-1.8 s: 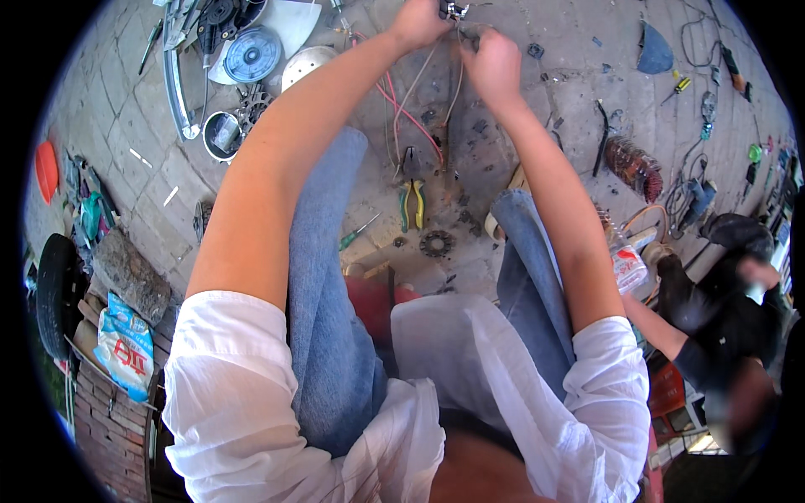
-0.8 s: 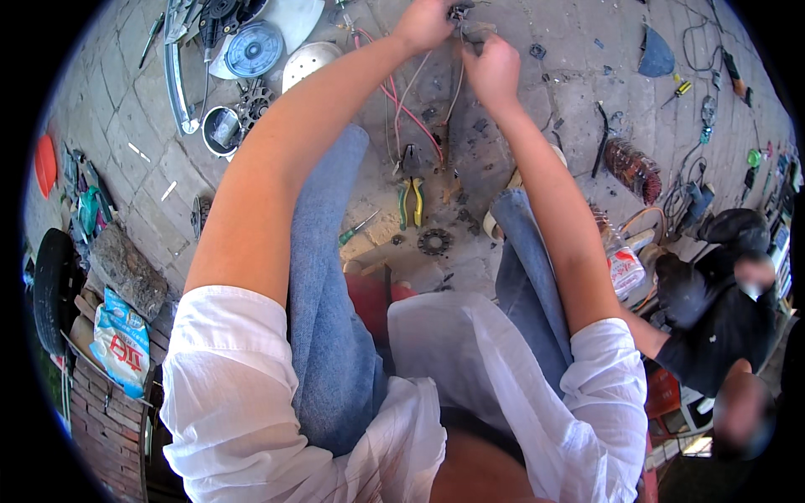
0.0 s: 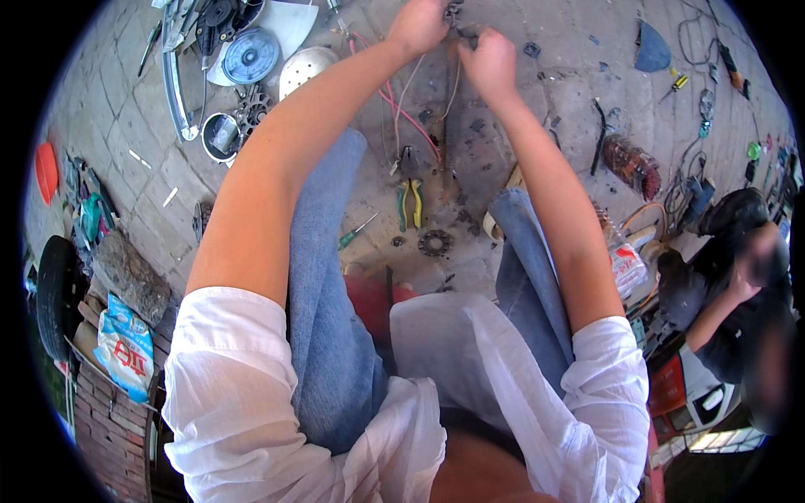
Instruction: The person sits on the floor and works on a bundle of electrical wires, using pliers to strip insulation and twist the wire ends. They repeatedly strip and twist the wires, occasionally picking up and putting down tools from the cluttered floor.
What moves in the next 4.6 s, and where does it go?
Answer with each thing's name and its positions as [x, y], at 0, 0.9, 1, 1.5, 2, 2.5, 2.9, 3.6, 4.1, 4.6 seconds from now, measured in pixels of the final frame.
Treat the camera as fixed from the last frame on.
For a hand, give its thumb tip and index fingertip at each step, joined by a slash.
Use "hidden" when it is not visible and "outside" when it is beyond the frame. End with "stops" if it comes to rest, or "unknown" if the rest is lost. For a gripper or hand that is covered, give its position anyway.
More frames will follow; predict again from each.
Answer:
bundle of pale wires with metal terminals: [449, 34] [450, 36] [450, 36] [450, 36] [466, 59] [458, 67] [459, 74] [468, 68] [415, 74] [425, 78]
small thin metal blade: [464, 36] hidden hidden hidden hidden hidden hidden hidden hidden [538, 104]
left hand: [441, 17]/[457, 1] [441, 17]/[456, 2] [442, 16]/[457, 1] [443, 18]/[454, 3] [469, 54]/[479, 31] [456, 63]/[465, 45] [450, 72]/[465, 53] [466, 59]/[465, 23] [407, 62]/[424, 25] [411, 65]/[433, 36]
right hand: [457, 44]/[465, 33] [457, 50]/[477, 51] [455, 49]/[478, 52] [468, 69]/[478, 64] [465, 79]/[469, 73] [465, 76]/[457, 73] [475, 74]/[461, 70] [482, 72]/[464, 66] [509, 63]/[492, 59] [443, 78]/[437, 79]

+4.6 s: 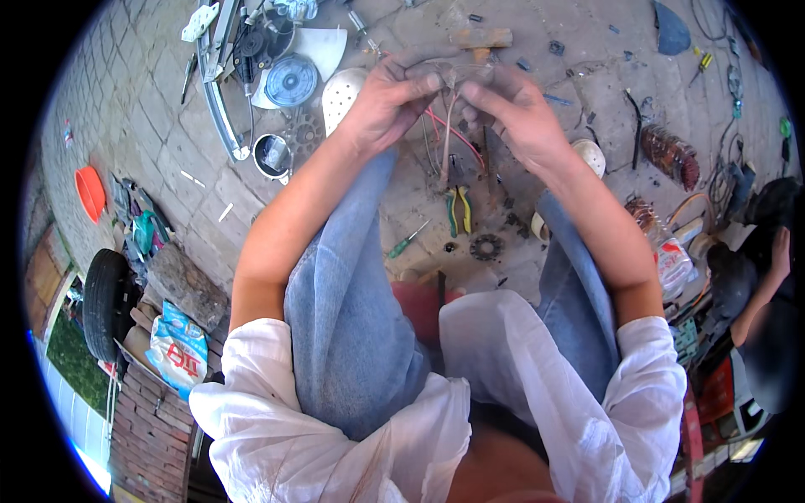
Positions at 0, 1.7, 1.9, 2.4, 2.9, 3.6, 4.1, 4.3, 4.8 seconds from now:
bundle of pale wires with metal terminals: [450, 91] [459, 55] [476, 54] [474, 29] [470, 29] [468, 27] [470, 28] stops
small thin metal blade: [557, 99] [557, 99] [557, 99] hidden hidden hidden [515, 49] [496, 40] [484, 37]
left hand: [435, 80]/[451, 49] [478, 45]/[479, 38] [485, 42]/[485, 36] [471, 18]/[471, 14] [472, 25]/[467, 18] [468, 27]/[469, 17] [469, 27]/[469, 16] [466, 30]/[467, 19] [466, 19]/[467, 12]
right hand: [466, 89]/[463, 90] [504, 57]/[482, 55] [499, 61]/[486, 59] [496, 57]/[492, 65] [535, 82]/[547, 76] [558, 104]/[564, 91] [521, 61]/[523, 61] [495, 43]/[488, 52] [488, 42]/[494, 43]

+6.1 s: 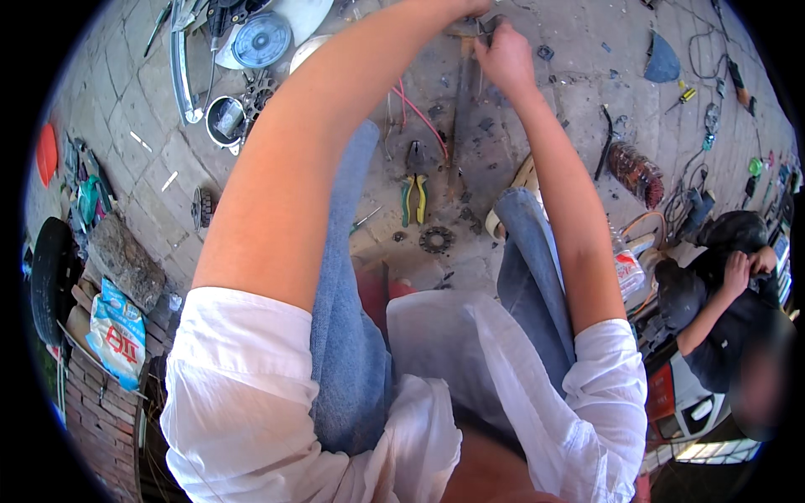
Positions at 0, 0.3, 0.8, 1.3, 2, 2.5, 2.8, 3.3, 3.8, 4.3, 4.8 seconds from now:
small thin metal blade: [482, 34] [483, 33] [483, 33] [481, 32] hidden hidden hidden [485, 38] [485, 57] hidden hidden
right hand: [474, 39]/[495, 30] [474, 40]/[494, 30] [472, 40]/[493, 32] [470, 39]/[491, 29] [480, 41]/[491, 26] [486, 40]/[493, 27] [484, 42]/[492, 27] [483, 48]/[494, 32] [487, 68]/[496, 57] [505, 56]/[521, 35] [486, 77]/[491, 74]

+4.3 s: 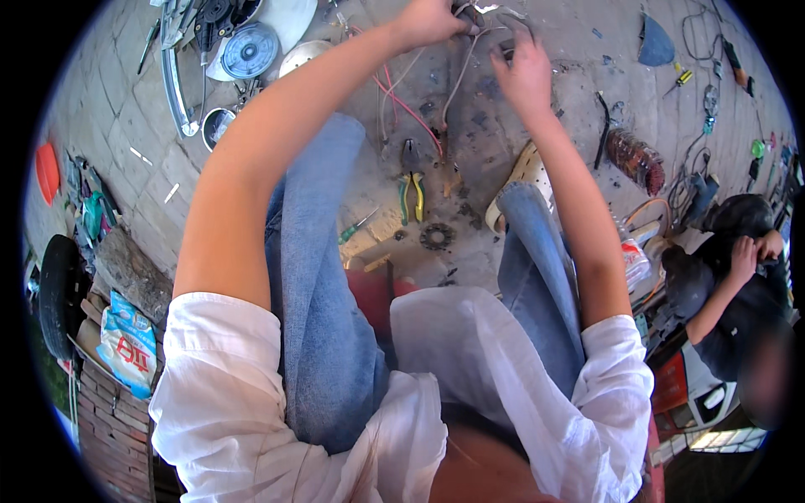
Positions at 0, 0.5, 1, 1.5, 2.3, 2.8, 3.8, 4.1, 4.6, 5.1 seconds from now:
bundle of pale wires with metal terminals: [473, 30] [450, 22] [474, 32] [446, 24] [456, 21] stops
small thin metal blade: hidden hidden hidden [466, 41] [464, 47] [512, 58] [503, 39] [468, 32] [465, 27] [465, 26]
left hand: [471, 29]/[469, 22] [452, 13]/[451, 7] [481, 30]/[482, 27] outside [455, 4]/[450, 3] [462, 12]/[461, 7] [457, 11]/[454, 6] stops
right hand: [493, 49]/[507, 27] [475, 71]/[479, 68] [496, 43]/[504, 33] [456, 40]/[463, 47] [458, 44]/[470, 48] [506, 59]/[523, 60] [493, 43]/[506, 44] [468, 33]/[477, 28] [462, 31]/[478, 24] [462, 30]/[479, 23]

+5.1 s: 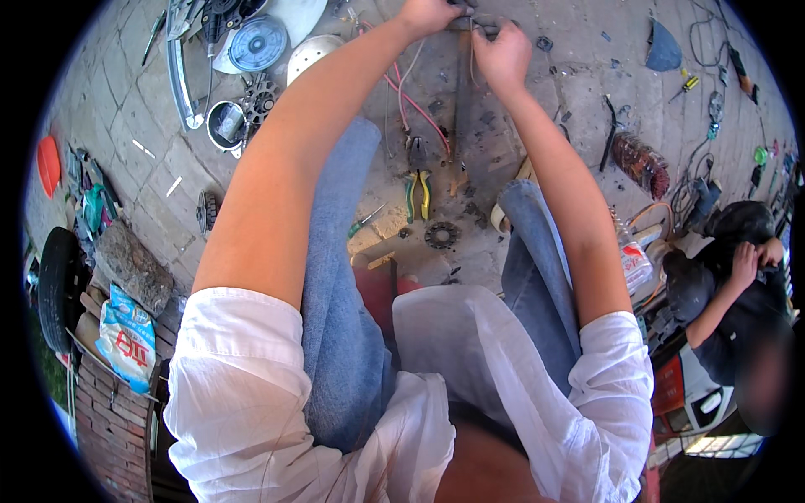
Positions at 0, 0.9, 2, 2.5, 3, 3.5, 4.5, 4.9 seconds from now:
right hand: [473, 28]/[489, 23] [470, 27]/[486, 25] [484, 41]/[494, 42] [474, 33]/[479, 27] [470, 24]/[486, 23] [471, 27]/[485, 28] [469, 29]/[480, 26] [471, 31]/[478, 24]

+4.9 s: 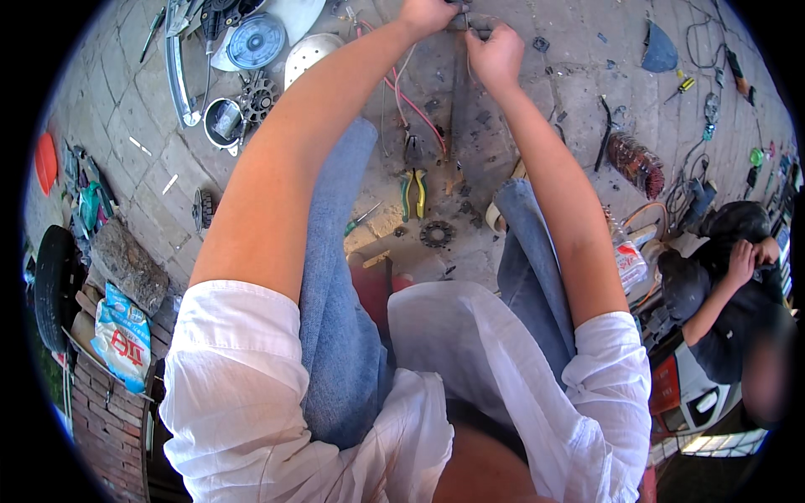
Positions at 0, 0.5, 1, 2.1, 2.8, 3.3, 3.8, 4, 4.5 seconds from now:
bundle of pale wires with metal terminals: [463, 20] [461, 20] [463, 21] [473, 53] [439, 64] [451, 72] [456, 31] stops
small thin metal blade: [473, 29] [473, 34] [474, 36] hidden [539, 79] [539, 79] [533, 80] stops
left hand: [460, 7]/[458, 2] [460, 7]/[459, 2] [460, 7]/[459, 2] [492, 47]/[491, 51] [467, 45]/[469, 51] [478, 87]/[483, 80] [471, 9]/[476, 10] [476, 6]/[480, 7] [466, 9]/[466, 10]
right hand: [468, 31]/[475, 24] [468, 35]/[474, 31] [469, 38]/[478, 33] [486, 69]/[495, 48] [490, 115]/[495, 104] [488, 82]/[488, 82] [525, 47]/[540, 41] [542, 74]/[550, 68] [532, 82]/[542, 69]

